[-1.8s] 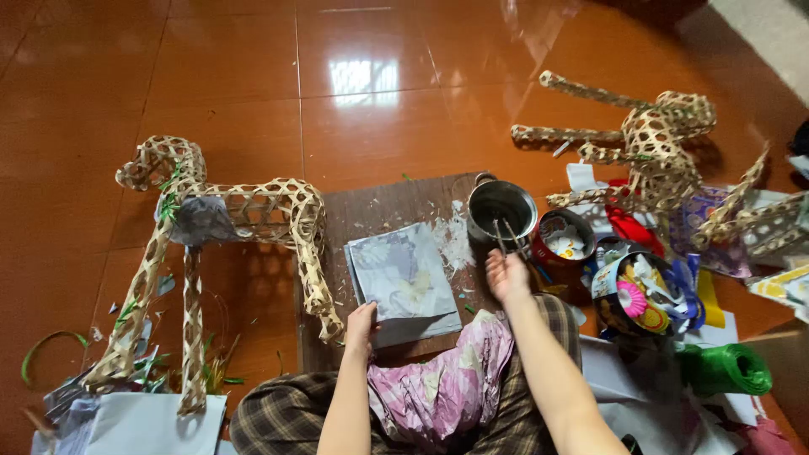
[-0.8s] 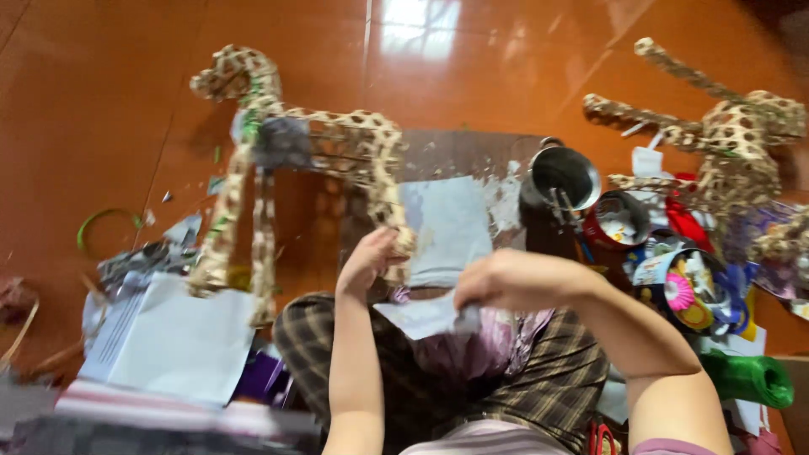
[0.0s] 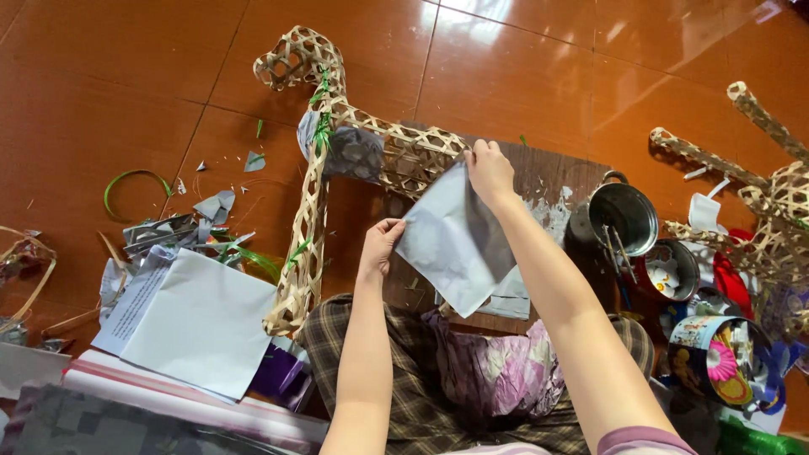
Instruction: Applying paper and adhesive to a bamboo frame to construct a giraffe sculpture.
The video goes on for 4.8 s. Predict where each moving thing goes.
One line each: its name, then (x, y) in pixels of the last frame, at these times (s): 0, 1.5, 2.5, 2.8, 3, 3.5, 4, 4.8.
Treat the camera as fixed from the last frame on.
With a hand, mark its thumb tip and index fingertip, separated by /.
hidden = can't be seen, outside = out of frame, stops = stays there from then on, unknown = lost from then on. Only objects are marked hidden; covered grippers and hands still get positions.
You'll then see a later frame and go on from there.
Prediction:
woven bamboo giraffe frame: (373, 154) (382, 156) (384, 162) (387, 161) (385, 163) (387, 163) stops
left hand: (405, 221)/(404, 222) (412, 223)/(412, 218) (466, 213)/(445, 199) (467, 212)/(462, 210) (467, 213)/(462, 210) (470, 210)/(463, 210) stops
right hand: (465, 153)/(477, 159) (448, 198)/(490, 186) (459, 278)/(464, 258) (494, 254)/(487, 253) (475, 252)/(461, 257) (458, 275)/(448, 273) (462, 278)/(456, 267) (463, 296)/(460, 286)

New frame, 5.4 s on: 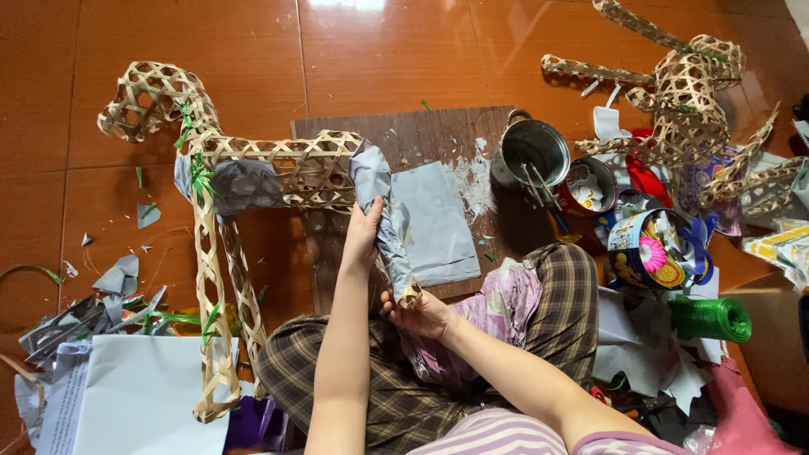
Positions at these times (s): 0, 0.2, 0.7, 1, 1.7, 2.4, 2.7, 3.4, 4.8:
woven bamboo giraffe frame: (278, 171) (278, 171) (275, 172) (271, 173) (270, 168) (266, 171) (258, 177) (161, 154) (166, 119)
grey paper sheet: (383, 217) (383, 218) (383, 215) (379, 215) (375, 208) (371, 214) (367, 219) (267, 177) (277, 152)
grey paper sheet: (432, 222) (432, 222) (432, 222) (432, 222) (432, 222) (432, 222) (420, 221) (412, 225) (406, 204)
left hand: (378, 194)/(374, 194) (377, 195)/(372, 194) (378, 198)/(373, 194) (377, 198)/(372, 195) (361, 197)/(379, 202) (391, 200)/(348, 188) (378, 204)/(342, 188) (263, 161)/(237, 155) (389, 235)/(365, 230)
right hand: (399, 294)/(391, 290) (410, 266)/(389, 279) (423, 237)/(411, 241) (387, 212)/(396, 207) (384, 199)/(375, 197) (409, 208)/(400, 202) (390, 257)/(394, 231) (385, 257)/(388, 229) (386, 224)/(380, 212)

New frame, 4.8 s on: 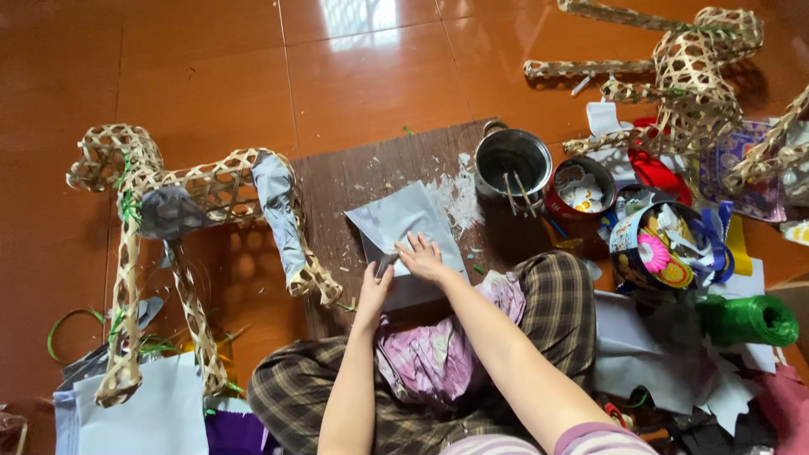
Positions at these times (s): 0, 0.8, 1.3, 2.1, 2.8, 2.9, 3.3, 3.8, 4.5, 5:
wooden glue brush: (511, 193) (511, 193) (521, 179) (498, 175) (423, 212) (397, 200) (393, 294) (455, 273) (396, 216) (403, 219)
right hand: (400, 254)/(395, 242) (421, 231)/(418, 205) (532, 196)/(535, 186) (511, 207)/(504, 203) (466, 240)/(452, 217) (438, 231)/(426, 212) (446, 329)/(431, 303) (489, 290)/(491, 290) (421, 235)/(419, 241) (442, 244)/(425, 224)

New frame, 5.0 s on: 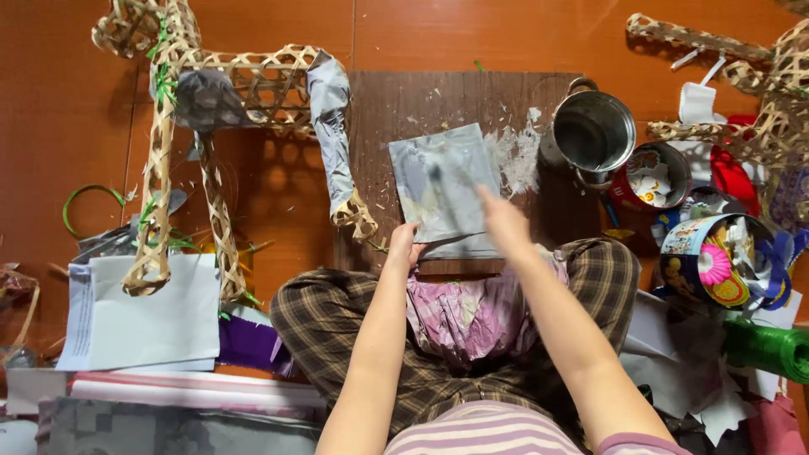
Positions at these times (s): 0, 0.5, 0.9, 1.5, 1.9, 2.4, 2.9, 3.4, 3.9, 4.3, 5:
woven bamboo giraffe frame: (240, 92) (240, 92) (240, 92) (240, 92) (240, 92) (245, 100) (279, 95) (299, 102) (367, 114) (381, 112) (397, 108)
grey paper sheet: (331, 129) (331, 129) (331, 129) (331, 129) (331, 129) (335, 119) (382, 49) (408, 59) (470, 76) (483, 79) (466, 85)
grey paper sheet: (445, 185) (442, 181) (442, 190) (440, 187) (470, 169) (529, 258) (510, 277) (470, 344) (434, 278) (413, 221) (404, 193)
wooden glue brush: (460, 181) (469, 160) (506, 158) (599, 182) stops
left hand: (419, 219)/(415, 219) (418, 217)/(414, 216) (419, 220)/(414, 219) (422, 221)/(422, 226) (312, 274)/(323, 276) (144, 249)/(149, 243) (290, 179)/(285, 183) (331, 170)/(327, 165) (361, 207)/(386, 217) (361, 196)/(362, 198) (348, 163)/(340, 148)
right hand: (487, 215)/(474, 190) (489, 210)/(481, 177) (514, 183)/(517, 161) (475, 223)/(459, 209) (478, 190)/(473, 184) (536, 277)/(530, 267) (551, 304)/(532, 301) (508, 360)/(493, 369) (372, 208)/(384, 210) (341, 160)/(355, 156) (319, 119)/(317, 115)

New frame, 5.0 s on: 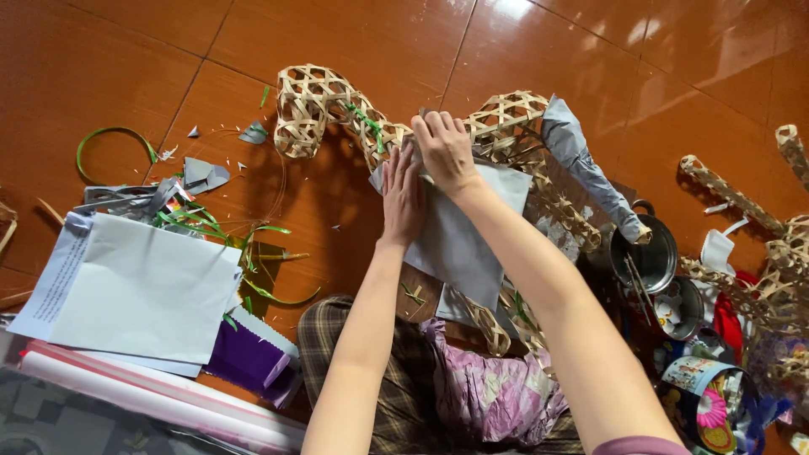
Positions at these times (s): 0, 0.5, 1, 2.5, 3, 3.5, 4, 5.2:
woven bamboo giraffe frame: (461, 139) (449, 151) (452, 148) (446, 138) (444, 139) (443, 142) (448, 141) (448, 133)
grey paper sheet: (468, 227) (461, 241) (451, 237) (435, 212) (435, 214) (435, 216) (435, 214) (414, 183)
left hand: (423, 178)/(422, 161) (420, 177)/(420, 149) (426, 170)/(403, 142) (427, 179)/(397, 154) (427, 181)/(398, 156) (426, 183)/(399, 160) (427, 181)/(397, 159) (442, 237)/(459, 237)
right hand: (418, 127)/(418, 123) (426, 223)/(441, 184) (425, 226)/(432, 213) (459, 152)/(457, 128) (456, 142)/(459, 139) (458, 145)/(460, 146) (507, 163)/(493, 202) (429, 209)/(418, 165)

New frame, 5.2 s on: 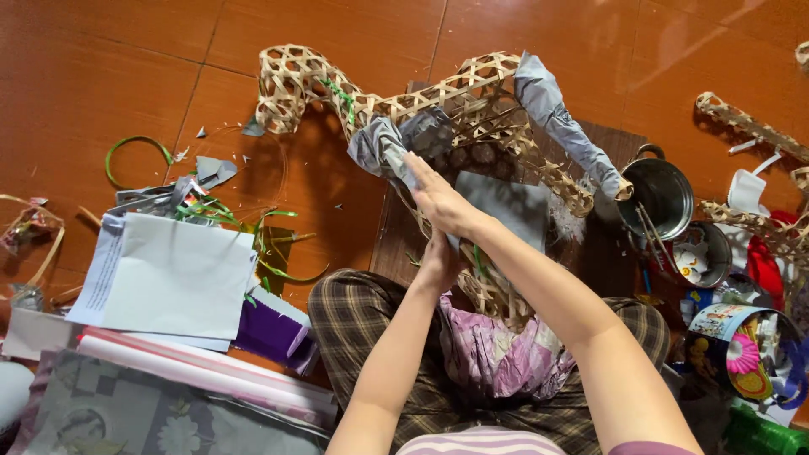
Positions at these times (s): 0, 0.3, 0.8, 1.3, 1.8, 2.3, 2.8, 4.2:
woven bamboo giraffe frame: (427, 116) (417, 119) (433, 118) (435, 71) (360, 101) (338, 130) (326, 126) (326, 126)
grey paper sheet: (565, 124) (548, 126) (566, 133) (465, 170) (327, 221) (281, 236) (270, 226) (270, 226)
grey paper sheet: (402, 171) (389, 159) (396, 152) (548, 166) (442, 178) (405, 190) (392, 206) (392, 206)
grey paper sheet: (508, 212) (508, 212) (508, 212) (508, 212) (508, 212) (521, 280) (509, 267) (512, 247)
wooden glue brush: (652, 236) (652, 236) (652, 236) (652, 236) (652, 236) (652, 236) (652, 236) (613, 251)
left hand: (435, 220)/(457, 219) (438, 217)/(456, 214) (393, 207)/(393, 207) (436, 327)/(462, 259) (439, 235)/(421, 200) (380, 207)/(403, 205) (459, 261)/(435, 240) (433, 273)/(437, 254)
right hand: (417, 194)/(402, 153) (388, 201)/(394, 179) (409, 186)/(418, 162) (527, 164)/(535, 150) (480, 221)/(498, 201) (478, 275)/(488, 254) (472, 257)/(470, 240) (588, 278)/(584, 275)

